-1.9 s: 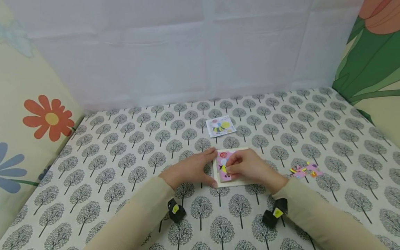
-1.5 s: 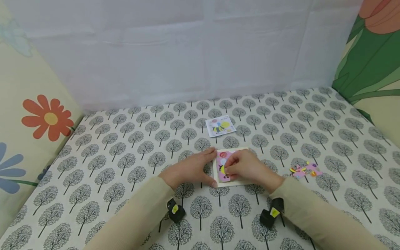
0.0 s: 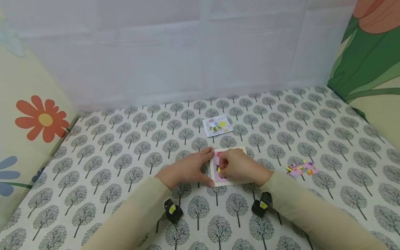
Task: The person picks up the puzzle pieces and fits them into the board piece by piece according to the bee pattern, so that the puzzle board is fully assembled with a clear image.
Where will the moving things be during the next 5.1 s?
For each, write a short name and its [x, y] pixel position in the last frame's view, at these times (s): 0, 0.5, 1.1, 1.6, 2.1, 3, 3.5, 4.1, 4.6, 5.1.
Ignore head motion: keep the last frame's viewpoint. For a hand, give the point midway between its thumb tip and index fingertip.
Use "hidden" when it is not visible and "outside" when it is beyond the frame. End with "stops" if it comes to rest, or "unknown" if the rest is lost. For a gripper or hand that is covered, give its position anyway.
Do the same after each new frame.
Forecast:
right hand: [208, 172] [208, 172] [208, 170] [208, 168] [208, 167] [208, 168] [210, 168] [209, 168] [210, 166] [222, 162]

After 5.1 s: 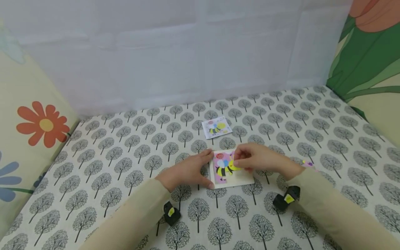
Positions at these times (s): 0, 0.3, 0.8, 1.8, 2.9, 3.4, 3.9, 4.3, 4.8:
right hand: [221, 163] [230, 164] [246, 165] [273, 165] [276, 170] [279, 169] [282, 166] [282, 164] [281, 160]

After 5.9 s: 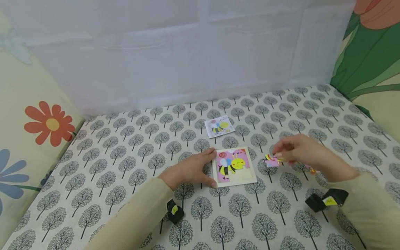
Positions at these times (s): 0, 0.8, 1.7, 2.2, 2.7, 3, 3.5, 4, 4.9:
pink puzzle piece with striped bee belly: [273, 161] [251, 162] [237, 173] [234, 175] stops
right hand: [261, 154] [241, 157] [227, 167] [224, 168] [222, 170] [221, 171] [220, 172] [220, 172] [222, 168]

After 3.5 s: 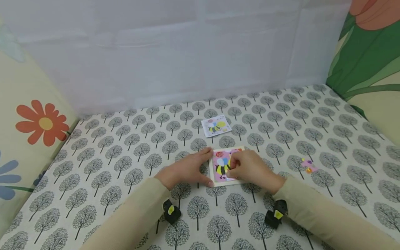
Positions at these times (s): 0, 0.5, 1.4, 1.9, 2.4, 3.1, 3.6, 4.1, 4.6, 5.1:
right hand: [217, 172] [217, 171] [218, 167] [228, 162] [244, 162] [272, 158] [287, 155] [291, 161] [291, 164] [294, 165]

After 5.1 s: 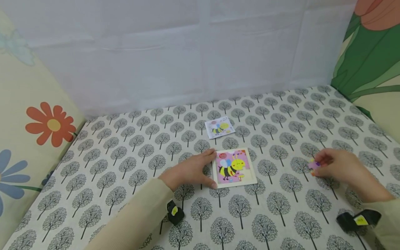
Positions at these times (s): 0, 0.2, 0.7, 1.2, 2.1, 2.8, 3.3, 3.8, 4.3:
pink puzzle piece with orange honey pot: [314, 167] [315, 167] [315, 167] [300, 167] [274, 165] [254, 167] [246, 173] [245, 175] hidden
right hand: [298, 167] [300, 166] [300, 163] [285, 161] [260, 159] [241, 161] [234, 166] [232, 169] unknown

